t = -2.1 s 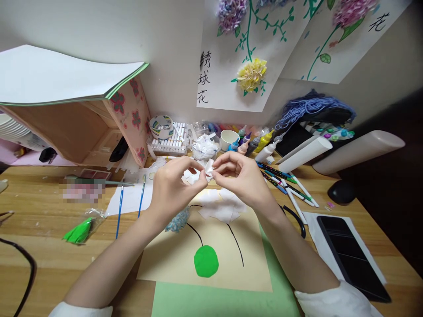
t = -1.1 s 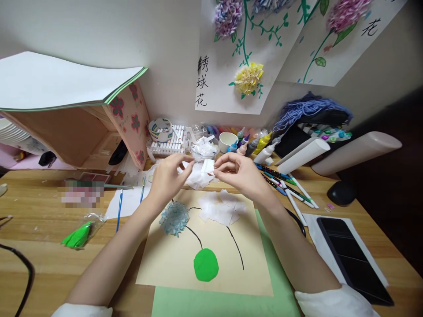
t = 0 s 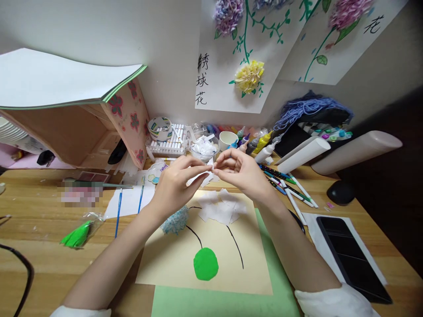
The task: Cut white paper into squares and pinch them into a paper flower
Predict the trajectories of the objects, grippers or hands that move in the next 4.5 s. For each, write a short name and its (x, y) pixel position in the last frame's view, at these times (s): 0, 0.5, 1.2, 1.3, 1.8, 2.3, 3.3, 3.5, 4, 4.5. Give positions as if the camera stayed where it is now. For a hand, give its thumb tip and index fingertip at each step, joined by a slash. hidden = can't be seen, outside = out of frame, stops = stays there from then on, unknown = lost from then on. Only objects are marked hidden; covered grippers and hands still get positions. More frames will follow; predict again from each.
left hand: (206, 175)/(215, 167) (208, 176)/(216, 169) (206, 174)/(207, 176) (206, 174)/(207, 175) (206, 174)/(208, 176) (207, 175)/(209, 174) (190, 159)/(189, 162) (184, 161)/(183, 165) stops
right hand: (212, 171)/(219, 163) (212, 169)/(220, 164) (209, 173)/(215, 168) (210, 173)/(215, 168) (210, 171)/(215, 167) (211, 171)/(215, 166) (214, 175)/(213, 166) (213, 177)/(211, 170) (218, 197)/(214, 199) (210, 198)/(209, 202)

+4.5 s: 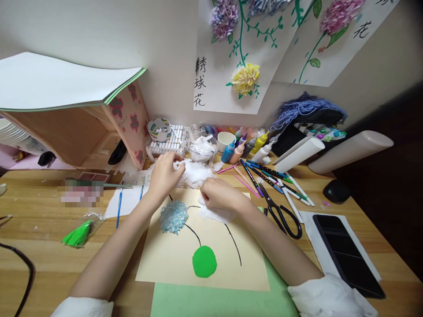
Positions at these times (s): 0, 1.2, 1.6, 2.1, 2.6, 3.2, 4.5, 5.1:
white tissue paper square: (204, 199) (205, 179) (204, 179) (209, 170) (209, 169) (207, 172) (206, 169) (193, 166)
left hand: (182, 164)/(184, 162) (203, 179)/(202, 183) (201, 178)/(201, 182) (207, 176)/(207, 178) (205, 178)/(205, 179) (180, 165)/(179, 167) (200, 175)/(200, 179) (189, 169)/(189, 172)
right hand: (209, 197)/(208, 201) (212, 176)/(211, 179) (212, 176)/(212, 180) (211, 175)/(210, 176) (211, 173)/(212, 176) (210, 175)/(211, 177) (209, 168)/(210, 174) (214, 170)/(209, 168)

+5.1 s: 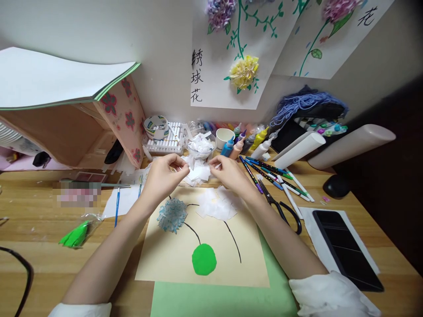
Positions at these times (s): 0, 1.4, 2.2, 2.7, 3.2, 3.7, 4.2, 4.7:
white tissue paper square: (190, 164) (196, 168) (199, 167) (184, 169) hidden hidden hidden hidden
white tissue paper square: hidden hidden hidden hidden (202, 199) (205, 182) (203, 176) (202, 172)
left hand: (186, 167)/(187, 170) (195, 168)/(194, 170) (199, 166)/(199, 170) (182, 166)/(180, 167) (184, 162)/(184, 163) (201, 181)/(200, 188) (201, 175)/(202, 181) (201, 172)/(201, 175)
right hand: (212, 168)/(207, 165) (197, 171)/(197, 164) (202, 169)/(204, 161) (213, 175)/(207, 176) (209, 196)/(205, 201) (213, 178)/(212, 180) (208, 177)/(204, 176) (206, 174)/(198, 172)

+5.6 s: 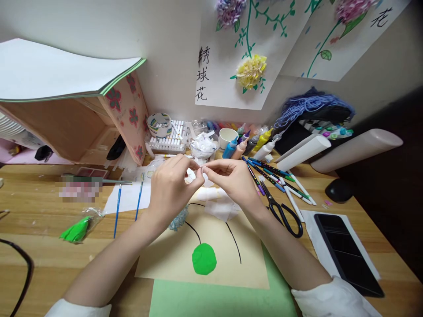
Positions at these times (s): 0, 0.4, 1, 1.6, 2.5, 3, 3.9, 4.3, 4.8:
white tissue paper square: (202, 171) (206, 172) (204, 166) (207, 168) (208, 173) (209, 157) (202, 162) (207, 160) (192, 153)
left hand: (196, 170)/(195, 173) (198, 170)/(198, 172) (193, 165)/(193, 166) (201, 166)/(203, 165) (203, 170)/(203, 173) (200, 161)/(197, 164) (200, 166)/(203, 166) (200, 167)/(206, 164) (190, 158)/(192, 156)
right hand: (202, 171)/(200, 168) (207, 167)/(202, 167) (215, 158)/(211, 161) (211, 163)/(205, 164) (209, 169)/(205, 169) (222, 158)/(222, 162) (208, 161)/(204, 166) (211, 161)/(209, 168) (216, 166)/(214, 172)

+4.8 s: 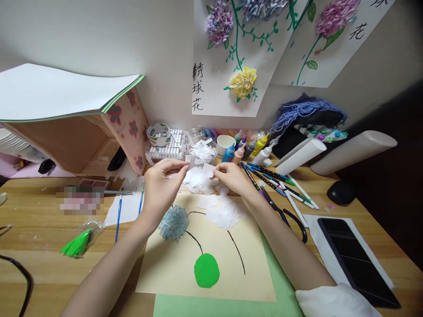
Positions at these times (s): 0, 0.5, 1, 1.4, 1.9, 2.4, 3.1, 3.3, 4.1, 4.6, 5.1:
white tissue paper square: (190, 163) (199, 171) (198, 169) (198, 171) (200, 168) (199, 167) (200, 167) (201, 168) (197, 171) (207, 179) (202, 177)
left hand: (188, 167)/(190, 166) (197, 173)/(198, 169) (195, 174)/(196, 167) (194, 175)/(197, 170) (199, 176)/(201, 173) (196, 174)/(200, 174) (201, 177)/(202, 176) (205, 180)/(204, 178) (185, 161)/(186, 167) (204, 175)/(207, 171) (188, 174)/(188, 170)
right hand: (215, 174)/(214, 180) (200, 175)/(195, 174) (201, 177)/(197, 184) (201, 171)/(198, 179) (202, 173)/(197, 179) (203, 172)/(198, 180) (204, 174)/(199, 179) (206, 178)/(201, 177) (209, 167)/(213, 174) (208, 175)/(211, 182) (220, 174)/(221, 178)

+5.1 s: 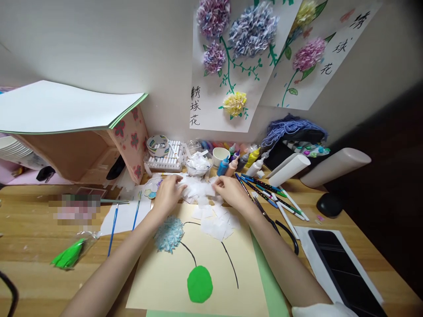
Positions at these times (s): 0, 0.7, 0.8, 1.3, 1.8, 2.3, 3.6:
clear bowl of white paper scraps: (199, 164) (199, 164) (199, 164) (197, 157) (226, 174) (229, 180) (238, 186)
left hand: (185, 184)/(184, 180) (185, 191)/(186, 186) (182, 187)/(182, 184) (175, 181)/(175, 178) (172, 176)/(174, 177) (197, 174)/(194, 167) (188, 152)/(186, 146)
right hand: (215, 185)/(216, 189) (213, 183)/(206, 184) (215, 176)/(208, 171) (200, 170)/(199, 174) (235, 190)/(232, 191) (245, 196)/(240, 196) (251, 200)/(246, 199)

